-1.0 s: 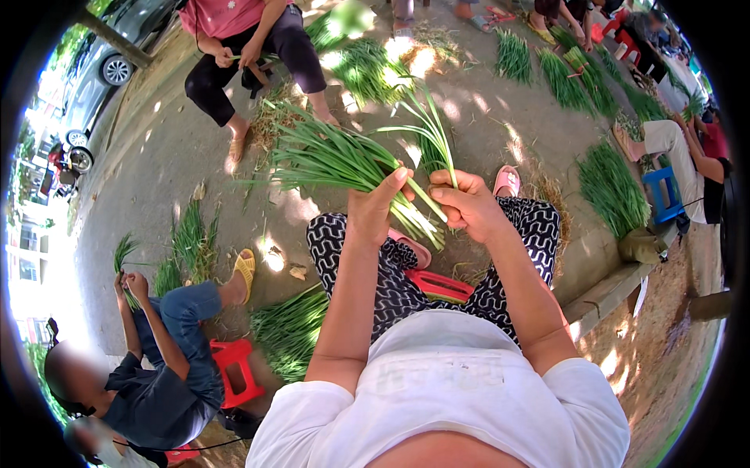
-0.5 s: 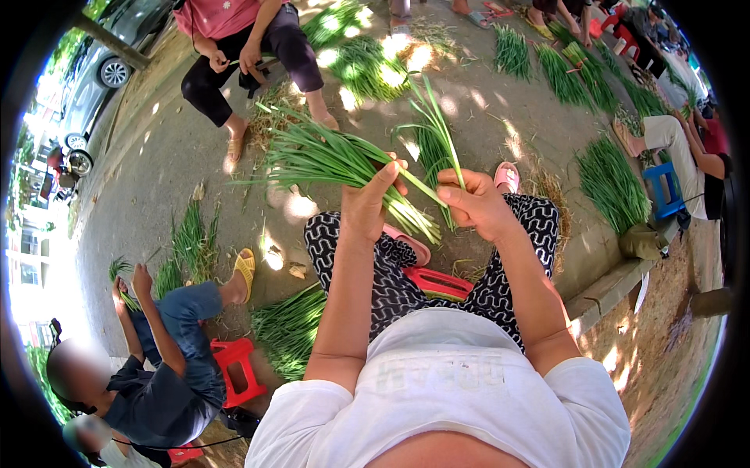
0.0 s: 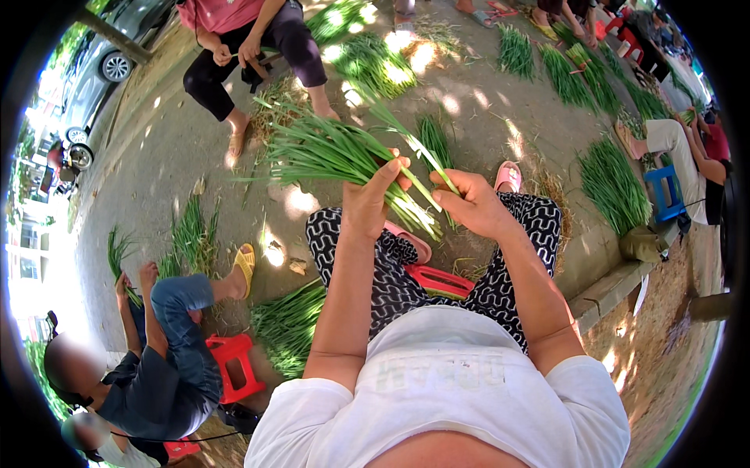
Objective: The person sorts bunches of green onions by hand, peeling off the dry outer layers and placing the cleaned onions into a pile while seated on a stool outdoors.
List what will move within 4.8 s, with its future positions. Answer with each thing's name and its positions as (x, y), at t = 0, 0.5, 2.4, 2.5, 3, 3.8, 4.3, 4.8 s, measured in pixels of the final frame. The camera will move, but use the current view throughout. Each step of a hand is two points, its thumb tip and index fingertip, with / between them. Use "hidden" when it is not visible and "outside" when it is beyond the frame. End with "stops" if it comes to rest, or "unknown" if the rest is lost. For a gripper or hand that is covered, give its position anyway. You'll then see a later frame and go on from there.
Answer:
bunch of green onions: (346, 158) (348, 155) (345, 162) (345, 161) (344, 162) (343, 162) (328, 173) (312, 176)
single green onion stalk: (412, 140) (409, 144) (435, 121) (431, 135) (409, 167) (403, 143) (407, 108) (387, 153)
left hand: (396, 162)/(394, 154) (398, 165)/(398, 154) (391, 167)/(391, 155) (386, 163)/(386, 155) (387, 163)/(385, 161) (396, 167)/(391, 165) (363, 168)/(364, 161) (366, 175)/(361, 164)
right hand: (437, 196)/(430, 186) (435, 196)/(429, 185) (443, 181)/(440, 169) (441, 194)/(438, 181) (431, 206)/(435, 203) (434, 193)/(428, 183) (418, 152)/(412, 148) (416, 204)/(407, 199)

